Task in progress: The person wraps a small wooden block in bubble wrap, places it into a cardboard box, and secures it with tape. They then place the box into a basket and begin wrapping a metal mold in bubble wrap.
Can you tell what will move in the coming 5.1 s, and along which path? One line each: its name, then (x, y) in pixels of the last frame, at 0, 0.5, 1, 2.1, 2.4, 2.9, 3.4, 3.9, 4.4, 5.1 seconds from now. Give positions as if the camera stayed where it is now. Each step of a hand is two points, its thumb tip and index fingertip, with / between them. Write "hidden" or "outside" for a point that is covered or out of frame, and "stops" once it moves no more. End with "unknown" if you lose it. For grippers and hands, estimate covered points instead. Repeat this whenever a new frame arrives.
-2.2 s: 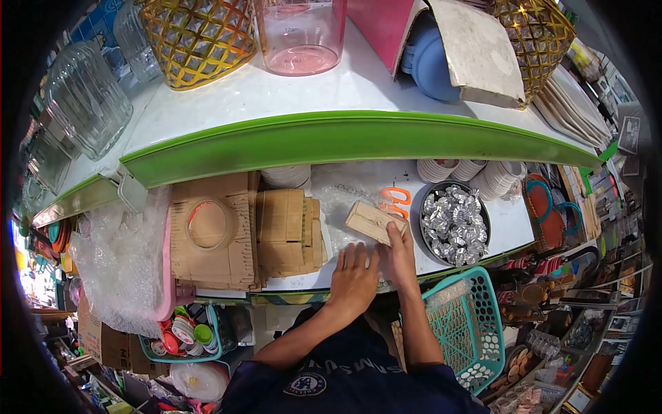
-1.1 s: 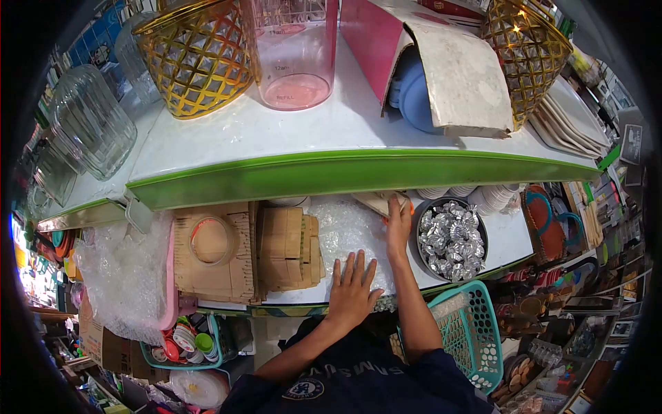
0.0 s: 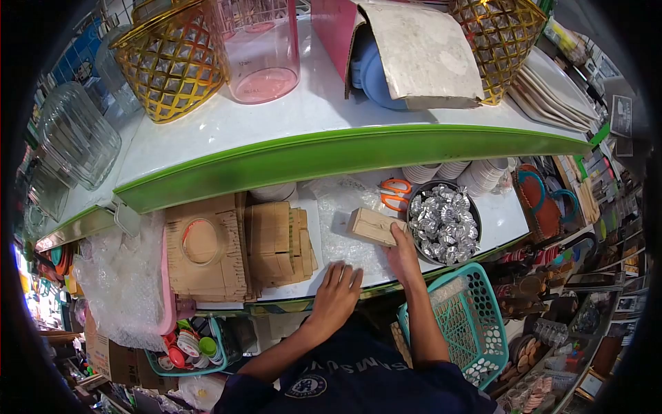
small wooden block: (375, 227) (358, 257) (360, 257) (361, 254) (363, 255) (363, 254) (362, 254) (362, 254) (361, 267) (364, 281)
clear bubble wrap sheet: (352, 228) (351, 226) (351, 226) (352, 230) (354, 229) (353, 227) (352, 225) (350, 222) (347, 228) (345, 241)
left hand: (359, 292)/(359, 267) (356, 306)/(353, 281) (354, 303)/(352, 280) (342, 279)/(355, 259) (341, 279)/(356, 258) (342, 279)/(357, 257) (340, 280)/(357, 257) (340, 277)/(357, 256) (338, 292)/(357, 269) (347, 297)/(352, 275)
right hand: (394, 222)/(385, 217) (367, 249)/(368, 247) (367, 252)/(380, 241) (368, 278)/(368, 263) (358, 284)/(358, 277) (357, 282)/(360, 279) (361, 280)/(361, 273) (376, 271)/(369, 248) (378, 283)/(369, 262) (383, 288)/(372, 270)

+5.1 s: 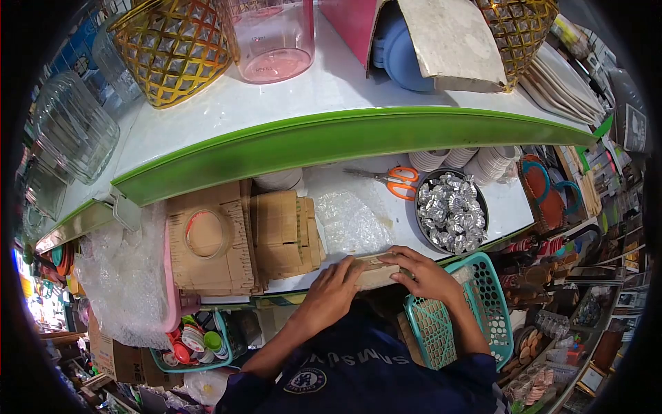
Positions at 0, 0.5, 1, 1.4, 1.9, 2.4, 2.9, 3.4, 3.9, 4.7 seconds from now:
small wooden block: (373, 271) (373, 263) (370, 260) (368, 250) (372, 259) (378, 252) (378, 255) (379, 257) (382, 264) (380, 263)
left hand: (356, 288)/(362, 265) (360, 284)/(371, 261) (370, 295)/(383, 271) (370, 276)/(384, 252) (373, 277)/(384, 254) (369, 268)/(380, 240) unknown
right hand: (393, 278)/(381, 260) (388, 264)/(383, 251) (387, 257)/(378, 245) (384, 244)/(369, 233) (385, 250)/(370, 241) (389, 188)/(378, 174) (383, 176)/(382, 172) (378, 185)/(379, 179) (376, 230)/(369, 212) (354, 191)/(352, 164)

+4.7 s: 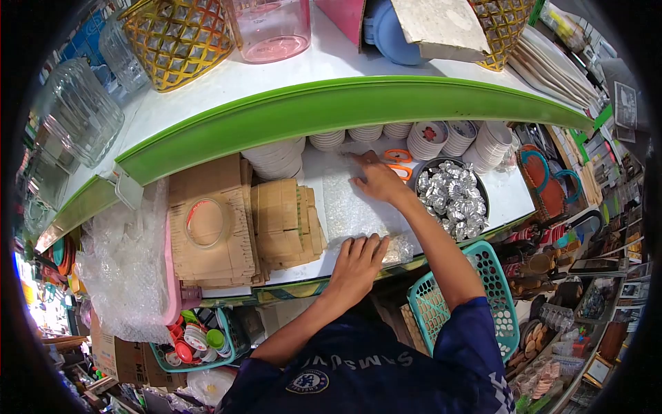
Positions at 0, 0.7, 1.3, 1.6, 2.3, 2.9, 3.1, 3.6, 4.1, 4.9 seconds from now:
left hand: (375, 266)/(384, 238) (378, 263)/(379, 240) (371, 273)/(373, 241) (364, 274)/(365, 244) (367, 271)/(356, 244) (367, 263)/(352, 242) (365, 258)/(348, 240) (366, 253)/(347, 242) (365, 250)/(348, 245) (360, 254)/(361, 237)
right hand: (353, 181)/(351, 155) (385, 266)/(383, 235) (392, 268)/(387, 240) (393, 268)/(389, 241) (394, 265)/(392, 237) (395, 261)/(395, 237) (393, 257)/(394, 233) (394, 249)/(395, 232) (392, 249)/(394, 238) (392, 247)/(396, 229)

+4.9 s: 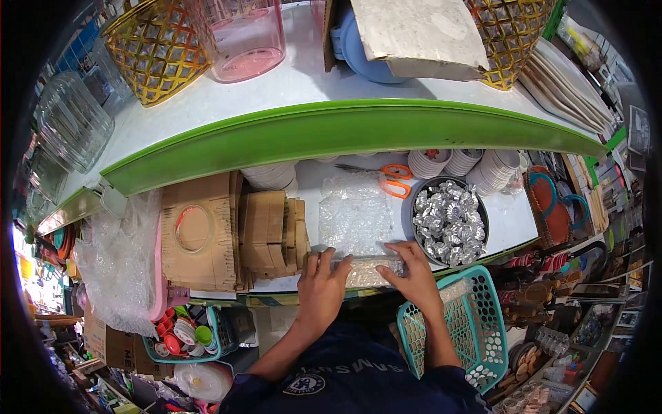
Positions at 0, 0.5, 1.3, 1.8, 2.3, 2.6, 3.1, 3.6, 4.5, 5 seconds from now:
left hand: (345, 273)/(348, 255) (352, 286)/(361, 264) (352, 284)/(353, 262) (350, 279)/(349, 258) (358, 287)/(349, 254) (358, 285)/(348, 254) (357, 277)/(350, 246) (357, 279)/(351, 249) (354, 274)/(352, 254) (361, 280)/(352, 245)
right hand: (379, 269)/(386, 249) (377, 282)/(373, 264) (379, 282)/(377, 256) (381, 278)/(377, 253) (381, 272)/(380, 249) (377, 281)/(378, 254) (377, 277)/(380, 241) (379, 277)/(383, 244) (382, 275)/(383, 246) (377, 280)/(381, 251)

